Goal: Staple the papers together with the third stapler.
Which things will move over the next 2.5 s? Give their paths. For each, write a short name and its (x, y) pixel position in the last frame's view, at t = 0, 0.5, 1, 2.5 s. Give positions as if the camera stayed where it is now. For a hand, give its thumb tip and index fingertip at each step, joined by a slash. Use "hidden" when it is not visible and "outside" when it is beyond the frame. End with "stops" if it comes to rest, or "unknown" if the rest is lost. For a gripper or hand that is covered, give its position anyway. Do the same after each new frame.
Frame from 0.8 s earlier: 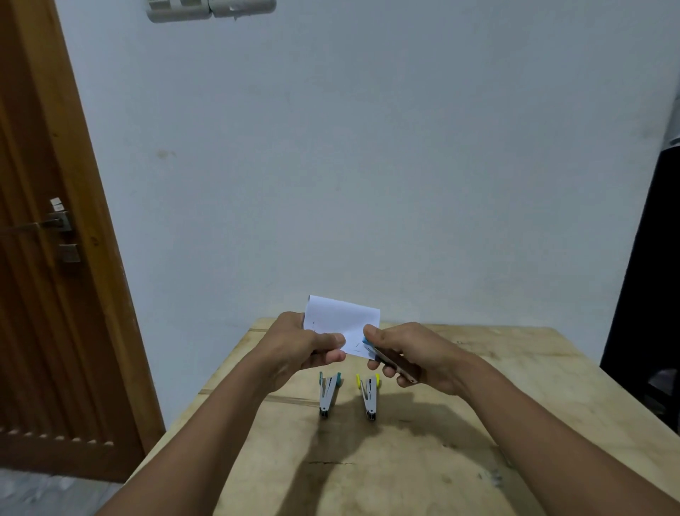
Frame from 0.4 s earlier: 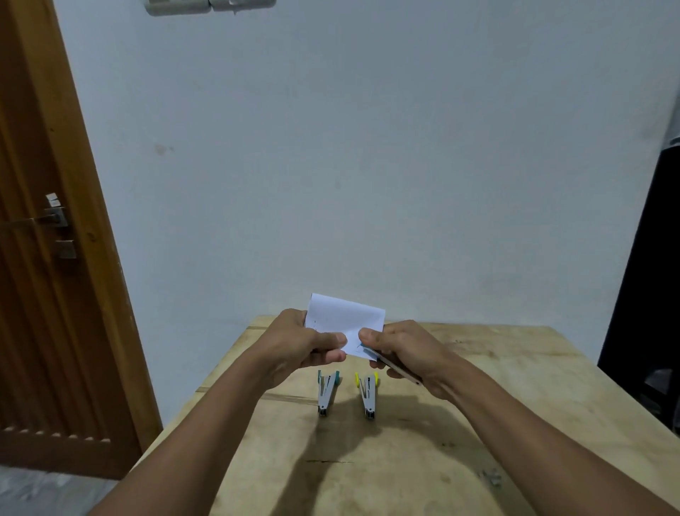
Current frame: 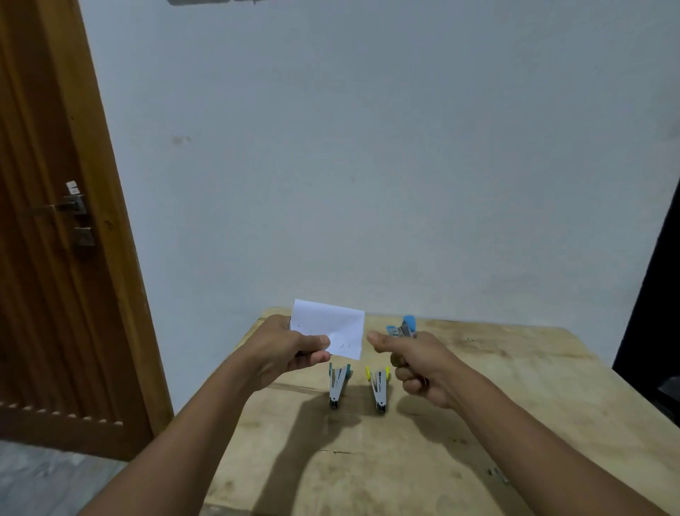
folded white papers: (328, 328) (267, 367) (250, 378) (261, 378)
blue and silver stapler: (408, 334) (314, 357) (290, 370) (429, 394)
left hand: (328, 343)/(326, 339) (251, 379)/(246, 378) (236, 378)/(230, 378) (437, 404)/(435, 418)
right hand: (365, 333)/(376, 350) (291, 375)/(300, 374) (281, 385)/(293, 380) (421, 383)/(438, 394)

